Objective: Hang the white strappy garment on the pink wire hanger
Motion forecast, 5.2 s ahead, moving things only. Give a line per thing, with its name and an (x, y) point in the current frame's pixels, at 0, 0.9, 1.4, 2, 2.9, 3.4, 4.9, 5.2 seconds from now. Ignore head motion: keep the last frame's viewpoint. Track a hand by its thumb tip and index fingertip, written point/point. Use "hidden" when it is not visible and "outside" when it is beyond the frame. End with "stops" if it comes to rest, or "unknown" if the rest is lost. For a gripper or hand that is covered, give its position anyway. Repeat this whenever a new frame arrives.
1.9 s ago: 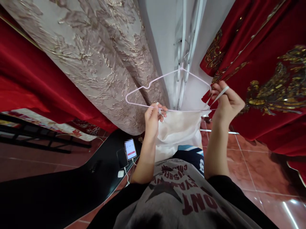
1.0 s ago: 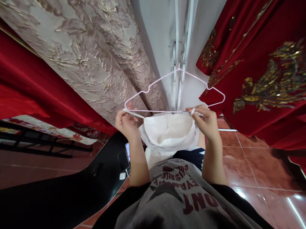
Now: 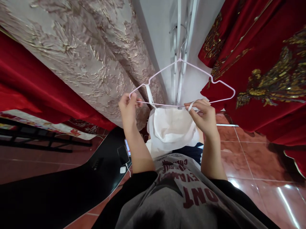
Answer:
pink wire hanger: (181, 86) (177, 86) (181, 85) (181, 86) (173, 86) (172, 87) (179, 87) (177, 87)
left hand: (137, 90)/(137, 97) (145, 93)/(146, 99) (153, 101)/(155, 108) (138, 98)/(127, 93) (148, 96)/(152, 101) (147, 96)/(150, 102) (138, 91)/(138, 95) (141, 96)/(143, 101)
right hand: (186, 106)/(182, 108) (207, 86)/(210, 81) (182, 106)/(179, 104) (180, 109)/(176, 106) (198, 103)/(198, 103) (231, 89)/(243, 83) (187, 110)/(185, 106) (198, 104)/(199, 101)

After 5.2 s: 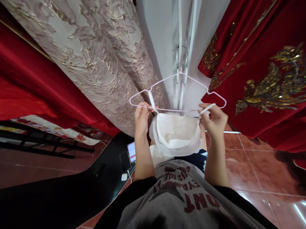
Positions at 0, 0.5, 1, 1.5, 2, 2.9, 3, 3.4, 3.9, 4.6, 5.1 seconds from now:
left hand: (148, 103)/(148, 107) (146, 104)/(147, 107) (147, 104)/(148, 107) (161, 111)/(161, 111) (116, 107)/(128, 98) (154, 102)/(156, 107) (153, 101)/(155, 107) (153, 102)/(155, 108) (154, 105)/(157, 107) (148, 92)/(150, 98) (149, 103)/(151, 105)
right hand: (199, 110)/(199, 108) (207, 99)/(212, 96) (208, 97)/(208, 87) (188, 110)/(186, 111) (190, 111)/(189, 112) (198, 106)/(199, 107) (201, 101)/(199, 102) (231, 93)/(236, 86) (183, 110)/(183, 111) (188, 110)/(189, 105) (184, 113)/(185, 107)

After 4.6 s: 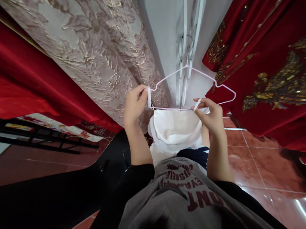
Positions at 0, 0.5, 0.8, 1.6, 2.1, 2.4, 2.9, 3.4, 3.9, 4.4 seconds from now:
white strappy garment: (175, 131) (178, 130) (186, 126) (181, 130) (177, 132) (176, 130) (180, 130) (180, 127) (178, 133) (172, 133)
left hand: (151, 88)/(152, 95) (151, 100)/(153, 102) (151, 98)/(153, 103) (160, 105)/(158, 104) (130, 96)/(133, 88) (152, 101)/(153, 101) (156, 99)/(158, 103) (155, 99)/(157, 103) (159, 106)/(159, 103) (139, 107)/(140, 102)
right hand: (192, 107)/(193, 102) (188, 110)/(189, 104) (235, 100)/(247, 95) (185, 113)/(182, 110) (189, 112)/(185, 109) (183, 114)/(180, 109) (203, 108)/(202, 109) (233, 88)/(238, 80) (184, 110)/(183, 110) (188, 111)/(186, 110)

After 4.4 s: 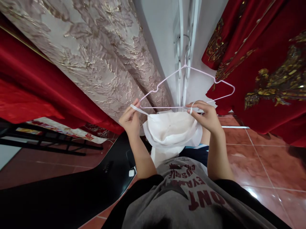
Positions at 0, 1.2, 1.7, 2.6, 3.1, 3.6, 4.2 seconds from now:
white strappy garment: (172, 133) (187, 129) (185, 127) (179, 130) (180, 133) (176, 131) (178, 130)
left hand: (138, 108)/(140, 103) (147, 99)/(148, 105) (145, 99)/(146, 107) (153, 104)/(153, 106) (134, 105)/(149, 105) (151, 105)/(155, 107) (150, 103)/(153, 108)
right hand: (187, 110)/(185, 109) (225, 96)/(229, 92) (222, 90)/(227, 83) (177, 112)/(175, 107) (182, 112)/(178, 108) (177, 115)/(174, 108) (213, 91)/(211, 83)

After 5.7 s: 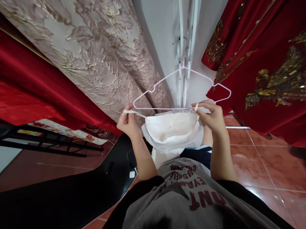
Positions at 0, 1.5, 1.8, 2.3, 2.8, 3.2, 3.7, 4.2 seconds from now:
white strappy garment: (172, 134) (183, 130) (180, 132) (182, 131) (179, 133) (176, 132) (181, 131) (179, 132)
left hand: (133, 110)/(130, 105) (147, 103)/(149, 107) (148, 105)/(148, 107) (149, 105)/(149, 107) (156, 111)/(159, 116) (128, 103)/(130, 95) (152, 101)/(156, 108) (150, 101)/(155, 109)
right hand: (193, 108)/(191, 109) (213, 94)/(217, 88) (213, 93)/(212, 89) (205, 97)/(200, 95) (186, 112)/(183, 108) (185, 115)/(182, 109) (204, 103)/(203, 96) (211, 97)/(206, 94)

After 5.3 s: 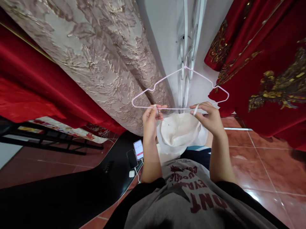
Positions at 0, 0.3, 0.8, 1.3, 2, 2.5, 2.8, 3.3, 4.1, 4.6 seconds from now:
pink wire hanger: (183, 90) (186, 91) (186, 91) (185, 91) (185, 91) (185, 91) (186, 91) (190, 91) (184, 90) (184, 90)
left hand: (157, 106)/(160, 109) (134, 112)/(134, 108) (153, 94)/(156, 91) (154, 101)/(153, 104) (159, 101)/(156, 106) (160, 102)/(156, 106) (163, 104)/(157, 105) (161, 115)/(163, 115) (154, 105)/(157, 109) (152, 105)/(155, 109)
right hand: (190, 111)/(189, 110) (196, 110)/(195, 111) (191, 113)/(191, 112) (191, 113)/(190, 110) (218, 89)/(223, 93) (213, 96)/(213, 88) (199, 105)/(193, 99) (190, 111)/(187, 110) (207, 106)/(207, 98) (208, 102)/(211, 101)

